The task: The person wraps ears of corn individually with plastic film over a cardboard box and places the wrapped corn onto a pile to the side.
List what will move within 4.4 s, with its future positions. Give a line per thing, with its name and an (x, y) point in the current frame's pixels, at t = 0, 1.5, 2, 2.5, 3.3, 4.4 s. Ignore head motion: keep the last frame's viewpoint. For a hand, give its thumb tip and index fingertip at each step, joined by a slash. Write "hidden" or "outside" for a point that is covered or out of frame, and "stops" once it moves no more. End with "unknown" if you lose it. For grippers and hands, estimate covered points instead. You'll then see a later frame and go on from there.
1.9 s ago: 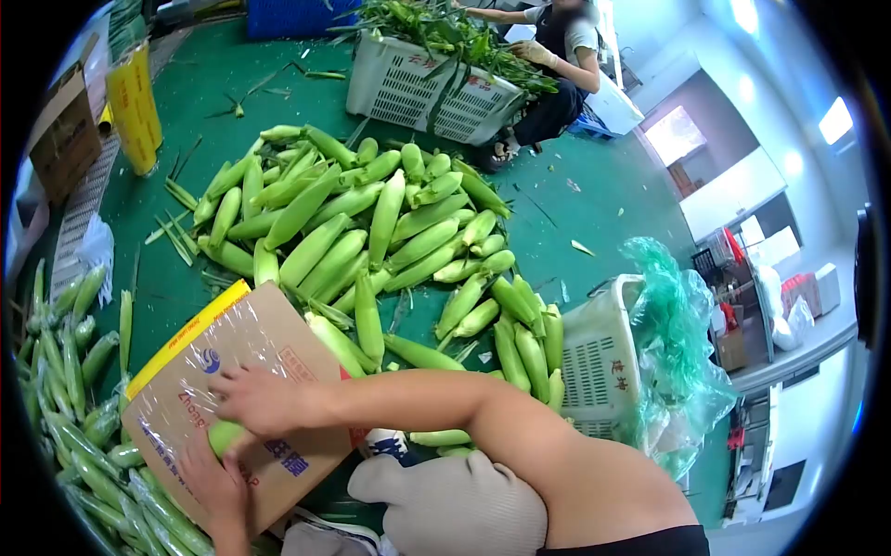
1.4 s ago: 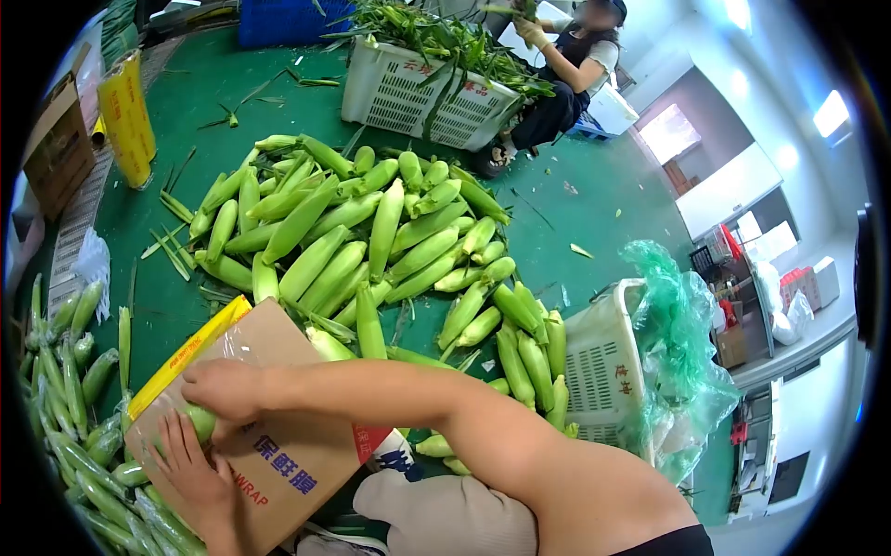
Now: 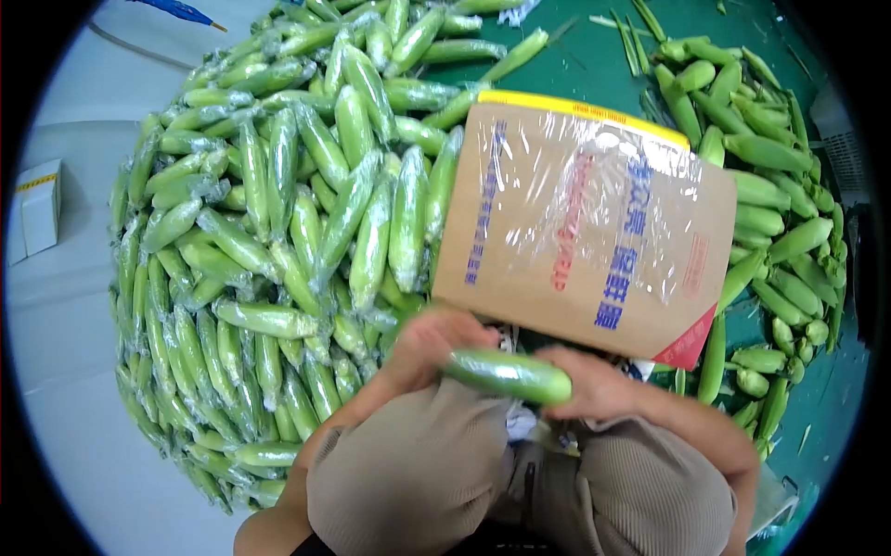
green ear of corn: (713, 359) (581, 202) (593, 207) (593, 191) (617, 157) (536, 397)
left hand: (462, 335)/(479, 331) (582, 228)/(607, 170) (580, 232)/(607, 179) (509, 249)/(501, 213) (610, 175)/(619, 133) (499, 404)/(540, 372)
right hand: (546, 411)/(534, 362) (619, 231)/(623, 174) (706, 294)/(711, 278) (639, 248)/(656, 190) (633, 200)/(645, 140) (563, 435)/(551, 388)

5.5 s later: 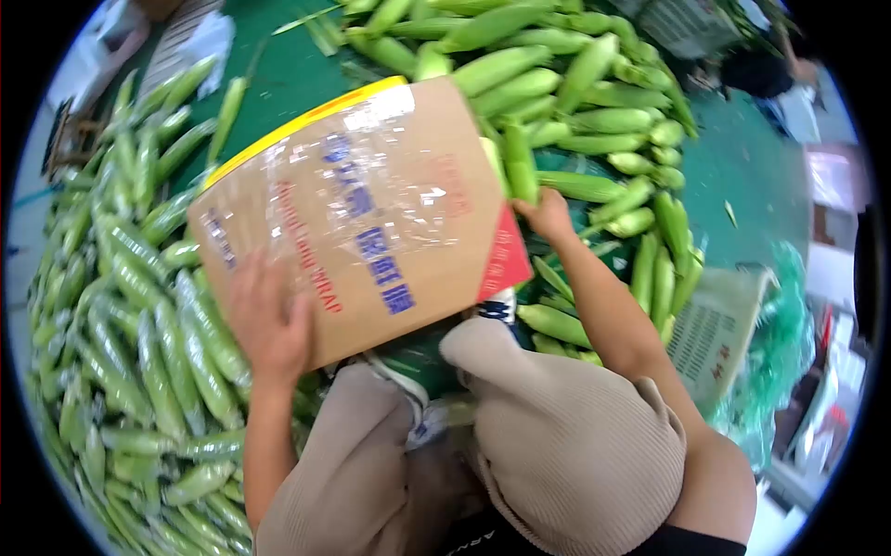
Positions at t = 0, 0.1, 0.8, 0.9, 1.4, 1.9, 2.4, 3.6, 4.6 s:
green ear of corn: (519, 164) (520, 157) (338, 202) (338, 202) (293, 191) (334, 264) (296, 219) (293, 411) hidden
green ear of corn: (581, 186) (581, 186) (581, 186) (581, 186) (581, 186) (581, 186) (581, 186) (581, 186) (560, 179)
left hand: (301, 296)/(278, 257) (325, 294)/(307, 254) (328, 244)/(315, 182) (327, 242)/(314, 179) (280, 278)/(247, 251) (336, 285)/(305, 243) (292, 231)/(291, 188) (271, 411)/(250, 379) (327, 303)/(316, 264)
right hand: (514, 203)/(532, 197) (521, 195)/(541, 184) (458, 238)/(426, 202) (451, 231)/(424, 213) (355, 209)/(342, 161) (377, 279)/(341, 216) (318, 233)/(326, 200) (344, 434)/(294, 391) (591, 193)/(596, 165)

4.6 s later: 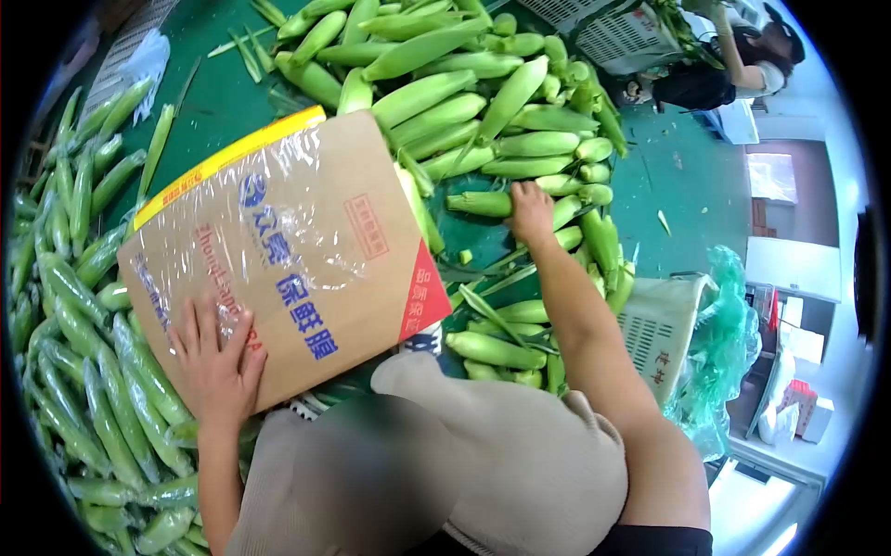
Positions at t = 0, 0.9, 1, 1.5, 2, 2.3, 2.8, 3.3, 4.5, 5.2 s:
green ear of corn: (484, 204) (249, 247) (249, 251) (213, 254) (267, 339) (204, 253) (258, 292) (332, 436) (262, 429) (262, 429)
green ear of corn: hidden hidden hidden hidden hidden hidden hidden hidden (427, 155) (244, 216)
left hand: (255, 349)/(241, 311) (251, 282)/(235, 217) (251, 289)/(236, 223) (220, 336)/(178, 302) (252, 350)/(233, 324) (150, 207)/(133, 176) (243, 314)/(239, 270) (330, 470)/(336, 410) (278, 337)/(250, 285) (223, 260)/(216, 213)
right hand: (516, 217)/(520, 188) (368, 262)/(333, 244) (371, 254)/(350, 250) (279, 256)/(243, 210) (309, 364)/(284, 309) (256, 276)/(223, 209) (209, 266)/(179, 221) (356, 463)/(292, 409) (420, 208)/(434, 145) (353, 247)/(335, 243)

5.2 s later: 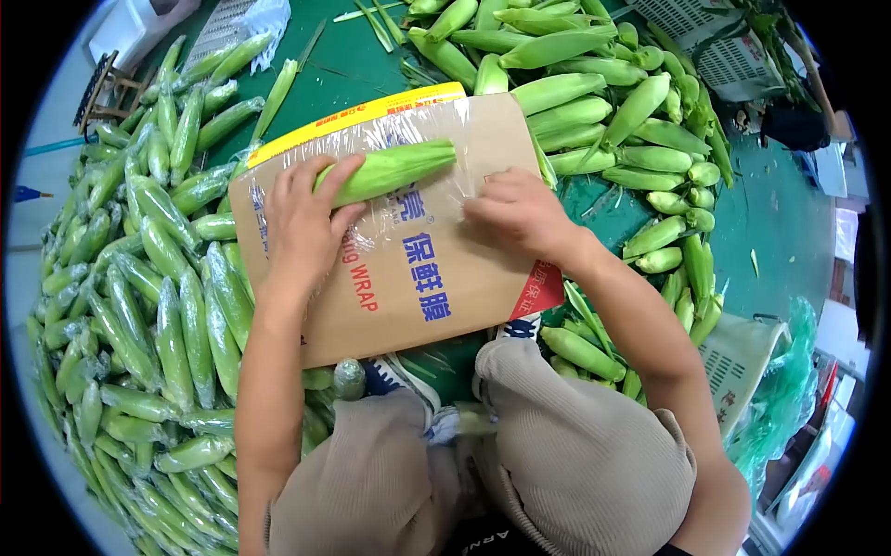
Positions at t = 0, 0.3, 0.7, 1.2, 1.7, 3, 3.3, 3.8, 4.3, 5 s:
green ear of corn: (379, 171) (376, 191) (373, 196) (343, 180) (407, 240) (454, 369) (408, 365) stops
green ear of corn: hidden hidden hidden hidden hidden (542, 203) (559, 194) (579, 141) (375, 183) (346, 187)
left hand: (354, 207)/(357, 160) (369, 232)/(357, 174) (260, 264)/(255, 250) (309, 158)/(276, 108) (378, 262)/(388, 221) (443, 401)/(468, 372) (382, 294)/(371, 248) (335, 291)/(307, 250) (353, 221)/(345, 163) (311, 266)/(283, 235)
right hand: (488, 220)/(473, 212) (411, 202)/(413, 164) (422, 221)/(427, 184) (376, 228)/(369, 162) (360, 198)/(335, 165) (554, 204)/(561, 189) (554, 224)/(577, 190) (615, 205)/(627, 128) (499, 237)/(470, 210) (406, 202)/(403, 154)

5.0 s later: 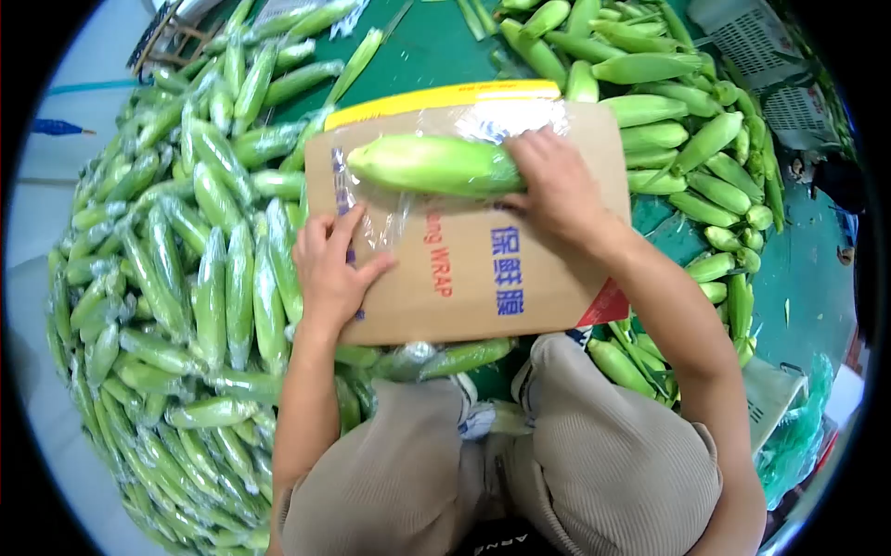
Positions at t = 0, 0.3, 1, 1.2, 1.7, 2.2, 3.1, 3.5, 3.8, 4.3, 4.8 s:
green ear of corn: (439, 165) (464, 213) (448, 151) (498, 214) (520, 388) (415, 335) (507, 362) stops
green ear of corn: hidden hidden hidden hidden hidden (693, 306) (590, 161) (476, 147) (490, 152) (476, 170) (452, 156)
left hand: (388, 239)/(364, 202) (335, 249)/(332, 239) (437, 180)/(465, 127) (455, 229)/(471, 182) (484, 429)/(504, 375) (477, 367)/(439, 305) (424, 249)/(405, 206) (427, 190)/(421, 132) (420, 188)/(420, 132) (425, 209)/(448, 144) (346, 219)/(342, 210)
right hand: (501, 192)/(508, 144) (534, 245)/(504, 184) (480, 182)/(481, 120) (486, 161)/(470, 134) (508, 289)/(477, 227) (493, 420)/(460, 349) (620, 223)/(637, 137) (524, 194)/(508, 115) (580, 237)/(580, 191) (554, 185)/(559, 154) (518, 197)/(520, 148)

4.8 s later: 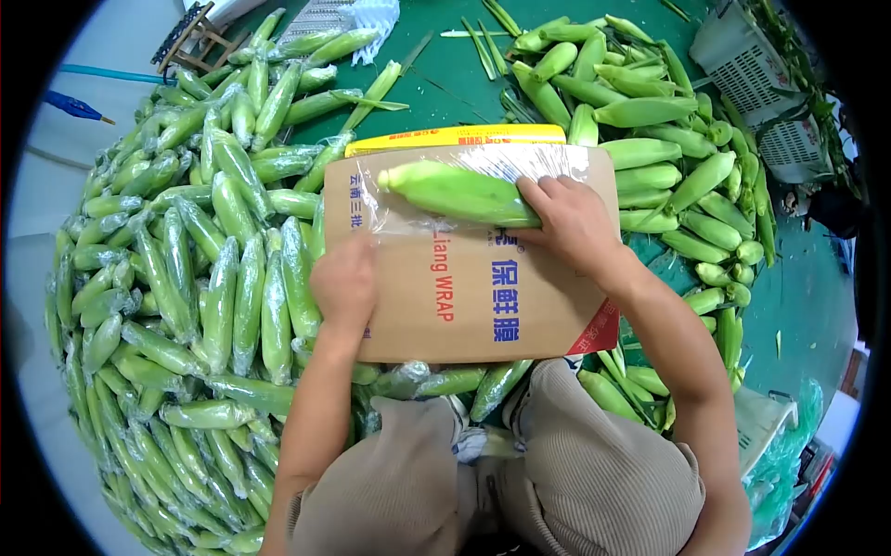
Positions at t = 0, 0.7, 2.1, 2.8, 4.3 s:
green ear of corn: (462, 193) (452, 176) (519, 408) hidden hidden
green ear of corn: hidden hidden hidden (681, 273) (466, 226)
left hand: (360, 243)/(356, 234) (452, 209)/(470, 163) (511, 444)/(540, 397) (437, 277)/(437, 252) (349, 258)/(349, 260)
right hand: (518, 233)/(523, 189) (479, 211)/(476, 153) (552, 412)/(536, 382) (670, 314)/(697, 265) (521, 257)/(508, 207)

